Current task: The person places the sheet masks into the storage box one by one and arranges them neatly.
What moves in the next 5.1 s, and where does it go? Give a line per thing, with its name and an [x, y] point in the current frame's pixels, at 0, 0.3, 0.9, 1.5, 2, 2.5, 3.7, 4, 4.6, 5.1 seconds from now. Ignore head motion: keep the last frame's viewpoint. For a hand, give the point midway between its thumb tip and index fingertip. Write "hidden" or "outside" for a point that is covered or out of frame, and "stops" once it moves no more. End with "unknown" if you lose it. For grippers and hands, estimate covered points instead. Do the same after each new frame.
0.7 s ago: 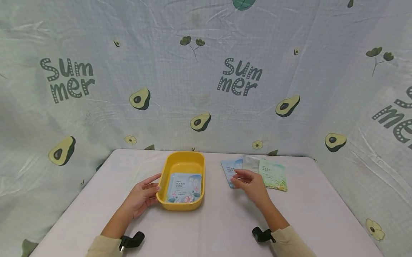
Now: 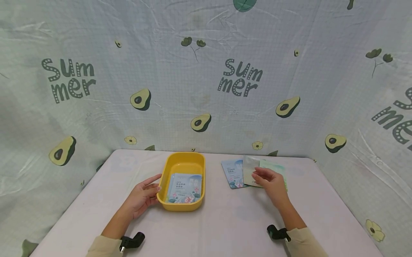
right hand: [251, 171] [260, 170] [269, 165] [271, 162] [273, 164] [274, 166] stops

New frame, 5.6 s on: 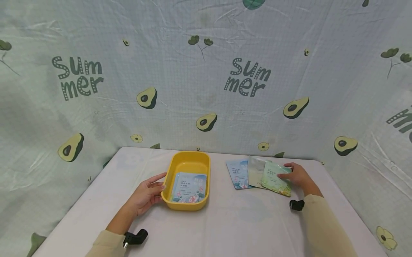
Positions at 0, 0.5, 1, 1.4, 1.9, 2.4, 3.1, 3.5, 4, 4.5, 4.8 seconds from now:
green floral sheet mask packet: [277, 178] [275, 181] [274, 181] [274, 183] [273, 183] [273, 184] [269, 189] [266, 191] [263, 194] [258, 196] [254, 196]
right hand: [279, 171] [280, 173] [278, 173] [278, 174] [278, 174] [278, 175] [274, 178] [270, 180] [266, 181] [261, 181] [257, 181]

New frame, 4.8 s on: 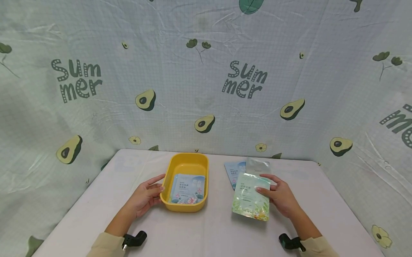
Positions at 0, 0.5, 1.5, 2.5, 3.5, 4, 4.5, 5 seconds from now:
green floral sheet mask packet: [252, 196] [243, 196] [228, 194] [214, 188] [200, 184] [192, 182] [188, 184] [188, 184]
right hand: [255, 182] [247, 182] [231, 179] [217, 173] [205, 169] [197, 167] [193, 167] [192, 168]

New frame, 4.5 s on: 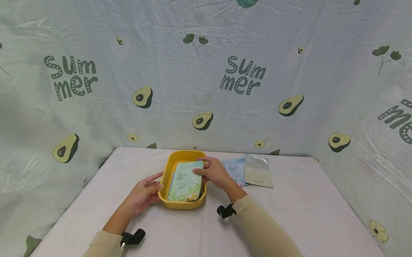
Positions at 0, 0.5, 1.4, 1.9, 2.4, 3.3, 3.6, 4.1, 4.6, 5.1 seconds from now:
right hand: [191, 165] [190, 166] [194, 168] [196, 168] [203, 169] [225, 169] [232, 168] [242, 166] [250, 163] [255, 161]

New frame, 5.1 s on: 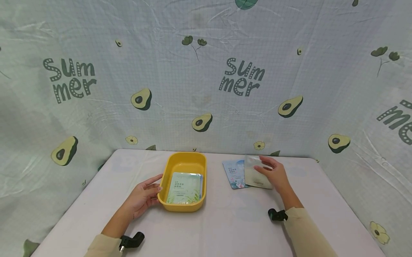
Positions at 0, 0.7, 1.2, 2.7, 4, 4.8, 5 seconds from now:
silver foil sheet mask packet: [257, 172] [257, 172] [257, 172] [256, 170] [255, 173] [251, 176] [250, 177]

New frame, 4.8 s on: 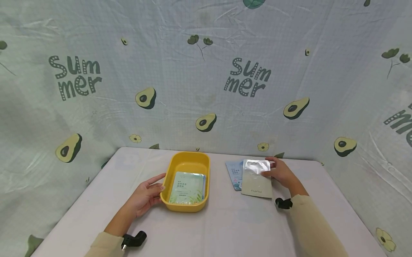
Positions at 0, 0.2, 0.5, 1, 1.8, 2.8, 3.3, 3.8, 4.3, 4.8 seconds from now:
silver foil sheet mask packet: [257, 178] [256, 179] [256, 179] [256, 182] [248, 185] [235, 187] [229, 184] [220, 182] [210, 181] [203, 180]
right hand: [260, 167] [260, 167] [260, 167] [260, 168] [254, 171] [243, 172] [236, 169] [227, 167] [217, 165] [209, 164]

